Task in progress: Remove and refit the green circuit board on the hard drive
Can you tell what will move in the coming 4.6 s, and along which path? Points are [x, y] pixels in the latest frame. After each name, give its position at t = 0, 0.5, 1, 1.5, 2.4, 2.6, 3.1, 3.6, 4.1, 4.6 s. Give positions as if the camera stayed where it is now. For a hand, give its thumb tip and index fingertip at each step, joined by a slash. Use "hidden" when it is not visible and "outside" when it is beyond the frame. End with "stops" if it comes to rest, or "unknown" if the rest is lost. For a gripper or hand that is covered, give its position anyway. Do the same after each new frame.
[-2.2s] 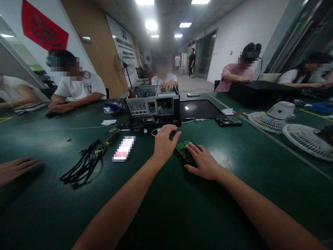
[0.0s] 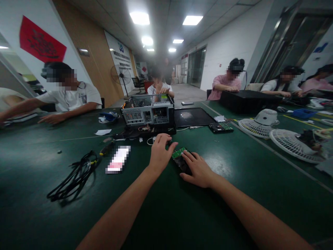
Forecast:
left hand: [175, 142]/[173, 139] [172, 141]/[176, 134] [173, 141]/[173, 137] [175, 142]/[174, 137] [173, 141]/[172, 137] [170, 140]/[174, 135] [175, 142]/[172, 137] [173, 141]/[171, 136] [172, 141]/[172, 137] [168, 140]/[174, 133]

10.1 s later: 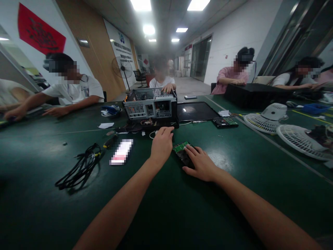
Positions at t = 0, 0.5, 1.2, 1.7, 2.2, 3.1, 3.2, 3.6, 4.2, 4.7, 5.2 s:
left hand: [171, 133]/[175, 127] [172, 134]/[176, 129] [172, 135]/[176, 129] [177, 136]/[174, 130] [173, 135]/[176, 130] [176, 138]/[178, 130] [176, 138]/[179, 131] [179, 142]/[181, 135] [181, 143]/[183, 137] [180, 143]/[182, 136] [178, 141]/[180, 135]
right hand: [184, 168]/[184, 148] [184, 168]/[184, 148] [184, 168]/[184, 147] [184, 168]/[184, 148] [184, 168]/[184, 147] [189, 169]/[184, 149] [192, 170]/[185, 149] [189, 163]/[185, 150] [221, 140]/[223, 137] [224, 140]/[223, 140] [213, 140]/[213, 142]

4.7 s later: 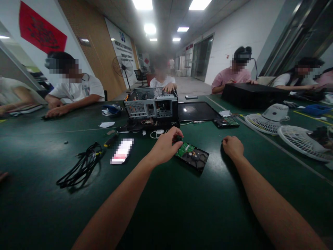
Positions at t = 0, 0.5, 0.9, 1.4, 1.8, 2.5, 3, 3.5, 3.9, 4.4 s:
small dark-handled screwdriver: [176, 140] [174, 139] [176, 139] [175, 137] [175, 137] [177, 138] [173, 135] stops
left hand: [181, 142]/[183, 136] [179, 141]/[181, 135] [182, 139]/[182, 133] [180, 139]/[181, 132] [180, 139]/[182, 132] [181, 140]/[183, 133] [177, 136]/[178, 129] stops
right hand: [224, 140]/[224, 140] [213, 141]/[213, 142] [197, 146]/[196, 146] [187, 144]/[187, 144] [185, 145]/[184, 147] [190, 144]/[188, 145] [182, 168]/[182, 152] [189, 163]/[182, 152] stops

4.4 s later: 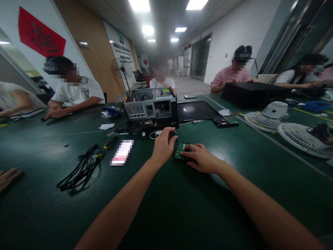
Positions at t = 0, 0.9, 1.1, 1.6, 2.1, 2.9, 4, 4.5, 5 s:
left hand: [175, 136]/[175, 129] [181, 141]/[181, 130] [176, 136]/[178, 130] [178, 136]/[178, 130] [177, 135]/[177, 130] [174, 134]/[178, 130] stops

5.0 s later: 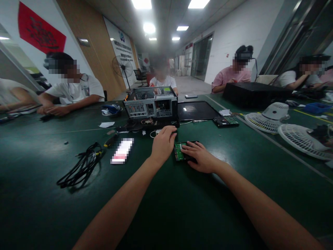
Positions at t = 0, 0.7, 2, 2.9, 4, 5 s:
left hand: [175, 133]/[178, 129] [177, 134]/[179, 130] [178, 134]/[178, 130] [178, 133]/[178, 131] [181, 136]/[179, 132] [175, 133]/[178, 128]

